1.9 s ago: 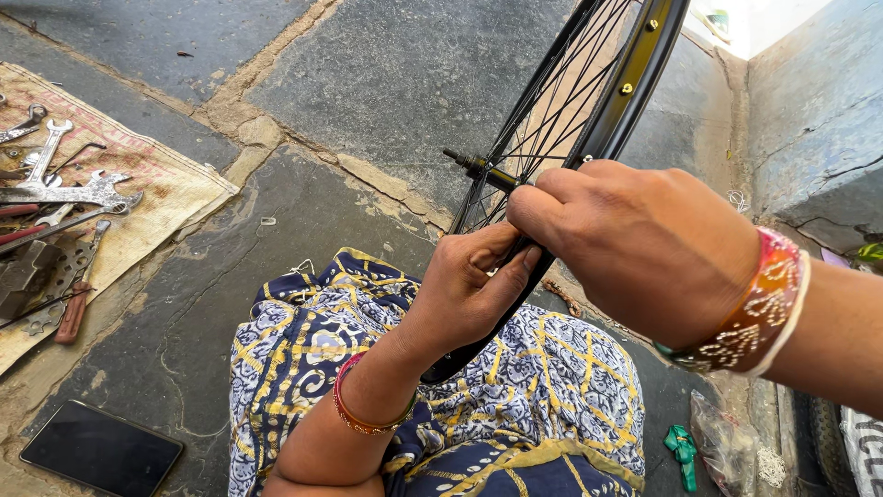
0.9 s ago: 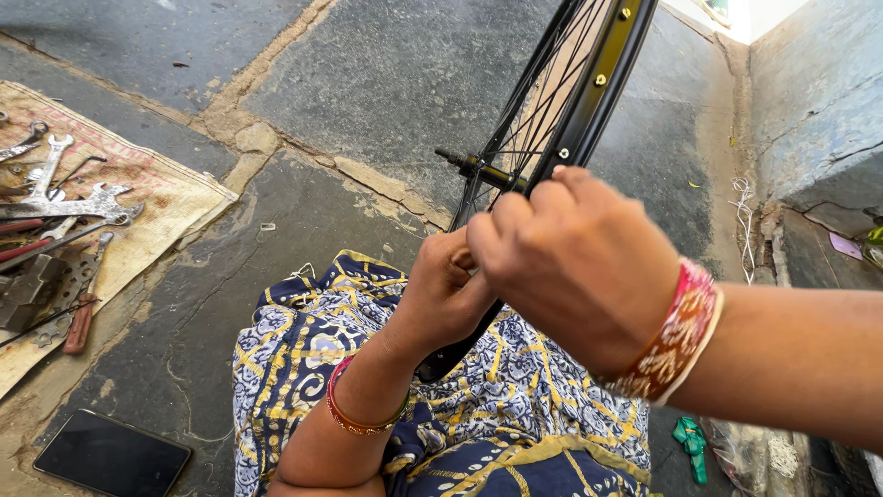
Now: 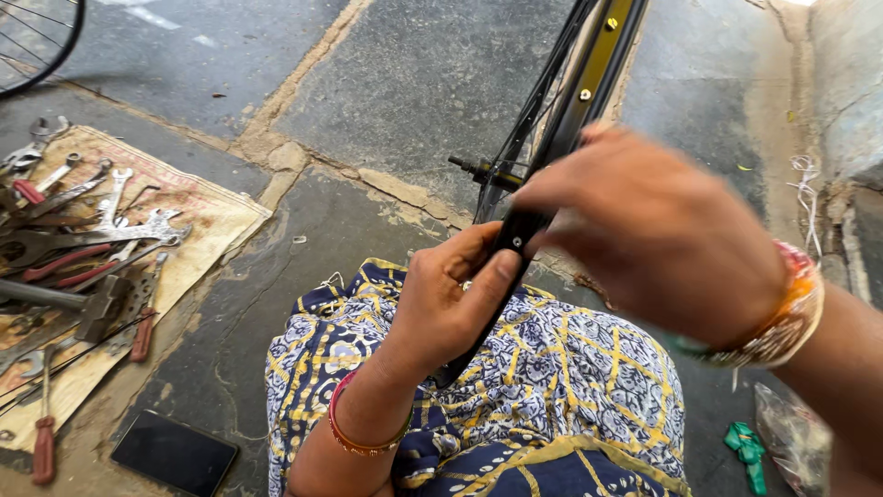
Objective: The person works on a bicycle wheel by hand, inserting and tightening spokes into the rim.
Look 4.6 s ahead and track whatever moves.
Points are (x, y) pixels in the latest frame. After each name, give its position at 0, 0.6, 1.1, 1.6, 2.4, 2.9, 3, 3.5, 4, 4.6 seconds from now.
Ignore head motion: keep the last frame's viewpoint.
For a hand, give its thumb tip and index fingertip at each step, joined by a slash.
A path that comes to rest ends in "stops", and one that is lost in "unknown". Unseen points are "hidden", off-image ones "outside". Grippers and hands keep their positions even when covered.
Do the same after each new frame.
black spoked bicycle wheel: (535, 159) (537, 149) (545, 153) (550, 147) (498, 151) (520, 146) (526, 150) (534, 121) (545, 134) (555, 128)
small round metal spoke key: hidden hidden hidden (585, 201) (488, 250) (583, 228) (598, 208) (527, 173) (528, 195) (534, 179)
left hand: (516, 257)/(521, 249) (503, 234)/(501, 215) (509, 242)/(512, 225) (534, 247)/(515, 199) (449, 183)/(431, 152) (463, 207)/(454, 174) (469, 207)/(462, 174) (484, 214)/(486, 178) (499, 219)/(500, 182) (511, 222)/(505, 178)
right hand: (553, 230)/(553, 210) (507, 228)/(495, 223) (503, 237)/(505, 223) (613, 147)/(606, 134) (481, 264)/(492, 246) (578, 253)/(566, 222) (591, 239)/(578, 195) (523, 192)/(507, 165) (523, 216)/(517, 178) (517, 212)/(513, 163)

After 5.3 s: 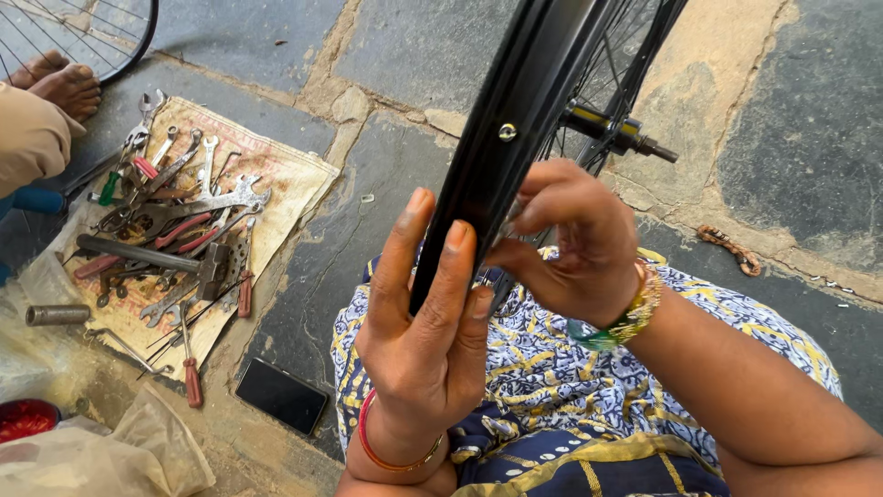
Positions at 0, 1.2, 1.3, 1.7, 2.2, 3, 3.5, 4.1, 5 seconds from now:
black spoked bicycle wheel: (541, 124) (532, 127) (531, 125) (543, 124) (536, 128) (537, 124) (545, 132) (507, 150) (486, 163)
small round metal spoke key: (510, 214) (480, 244) (486, 241) (492, 246) (490, 233) (492, 233) (502, 238) (541, 124) hidden
left hand: (484, 285)/(465, 231) (460, 287)/(431, 228) (463, 287)/(435, 228) (475, 283)/(447, 225) (467, 284)/(440, 226) (468, 283)/(445, 226) (474, 285)/(453, 226) (438, 314)/(449, 264) (478, 299)/(479, 255)
right hand: (497, 255)/(517, 207) (481, 272)/(488, 213) (490, 257)/(492, 214) (446, 229)/(447, 160) (459, 244)/(494, 211) (457, 241)/(503, 195) (491, 284)/(498, 215) (559, 146)/(548, 115) (628, 190)/(645, 191)

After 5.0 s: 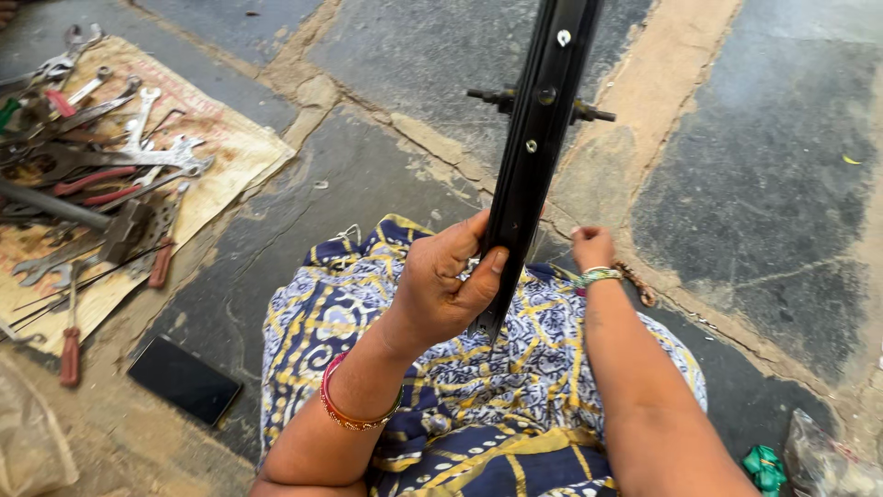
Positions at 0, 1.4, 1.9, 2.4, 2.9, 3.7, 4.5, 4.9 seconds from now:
black spoked bicycle wheel: (538, 131) (566, 104) (633, 134) (632, 123) (610, 125) (634, 127) (601, 138) (592, 125)
left hand: (499, 250)/(509, 212) (442, 212)/(456, 170) (556, 246)/(582, 207) (547, 271)/(568, 237) (544, 264)/(561, 246) (555, 281)/(546, 245) (549, 244)/(526, 203) (516, 233)/(504, 218)
right hand: (572, 221)/(584, 226) (703, 288)/(707, 286) (756, 267)/(748, 255) (575, 267)/(541, 224) (563, 265)/(536, 231) (514, 281)/(528, 249) (611, 203)/(629, 191) (629, 177)/(620, 131)

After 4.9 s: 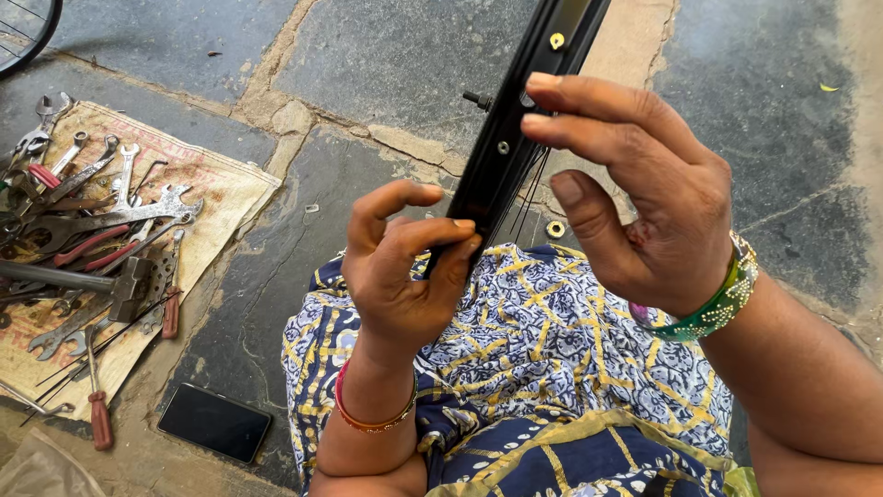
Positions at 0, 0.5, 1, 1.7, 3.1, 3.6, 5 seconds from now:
black spoked bicycle wheel: (517, 124) (489, 167) (474, 146) (461, 127) (519, 90) (535, 96) (549, 106)
small round metal spoke key: (555, 229) (555, 229) (555, 229) (559, 202) (491, 154) (492, 185) (497, 201)
left hand: (472, 233)/(457, 222) (449, 222)/(440, 203) (450, 209)/(410, 170) (421, 198)/(365, 169) (466, 214)/(447, 174) (477, 218)/(456, 177) (494, 222)/(472, 174)
right hand: (556, 166)/(538, 126) (532, 147)/(517, 101) unknown

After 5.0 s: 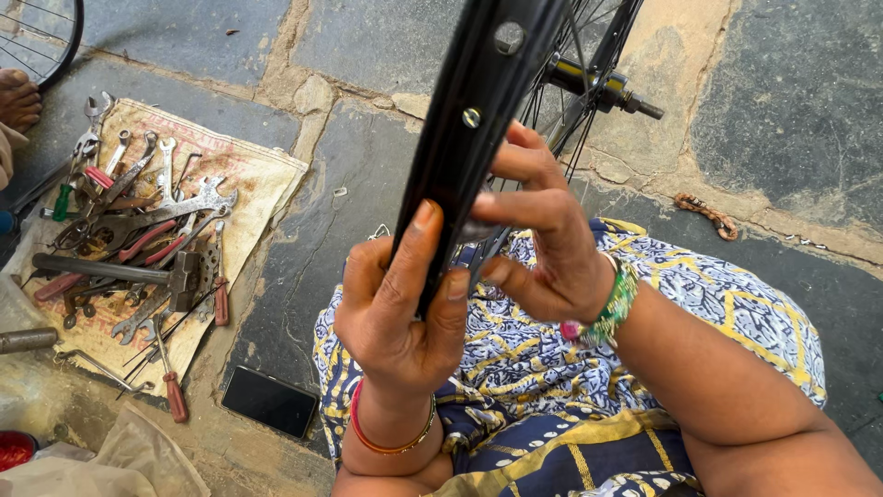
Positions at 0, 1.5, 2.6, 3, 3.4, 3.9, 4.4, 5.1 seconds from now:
black spoked bicycle wheel: (517, 110) (527, 100) (526, 99) (526, 99) (526, 101) (509, 93) (515, 88) (470, 122)
small round metal spoke key: (477, 228) (503, 185) (485, 221) (495, 194) (491, 212) (475, 203) (477, 214) (666, 130)
left hand: (462, 267)/(424, 215) (465, 261)/(430, 212) (456, 266)/(419, 221) (459, 265)/(418, 220) (466, 273)/(422, 233) (445, 258)/(409, 213) (447, 262)/(407, 214) (408, 268)/(339, 219)
right hand: (462, 262)/(480, 193) (476, 247)/(488, 198) (436, 217)/(447, 176) (459, 229)/(485, 191) (437, 228)/(465, 165) (427, 207)/(475, 148) (460, 230)/(465, 175) (680, 119)/(687, 114)

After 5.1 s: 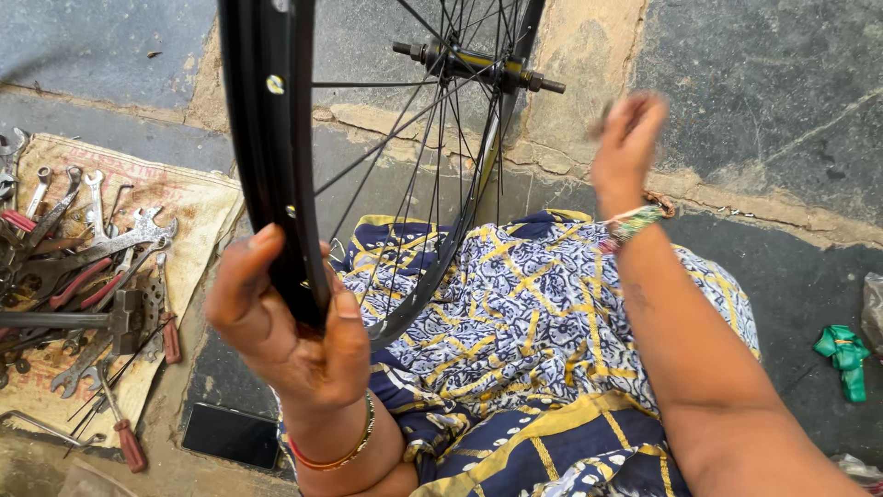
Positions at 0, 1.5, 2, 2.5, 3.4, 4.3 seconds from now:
black spoked bicycle wheel: (386, 131) (358, 111) (370, 119) (365, 139) (419, 124) (394, 163)
small round metal spoke key: (602, 124) (536, 189) stops
left hand: (341, 283)/(259, 241) (189, 153)/(87, 61) (312, 150)/(287, 135) (311, 152)/(290, 151) (374, 210)/(362, 143) (381, 260)/(396, 197)
right hand: (611, 113)/(617, 107) (414, 315)/(395, 249) (350, 205)/(325, 117) (436, 193)/(439, 188) (444, 150)/(433, 147) (430, 267)/(423, 241)

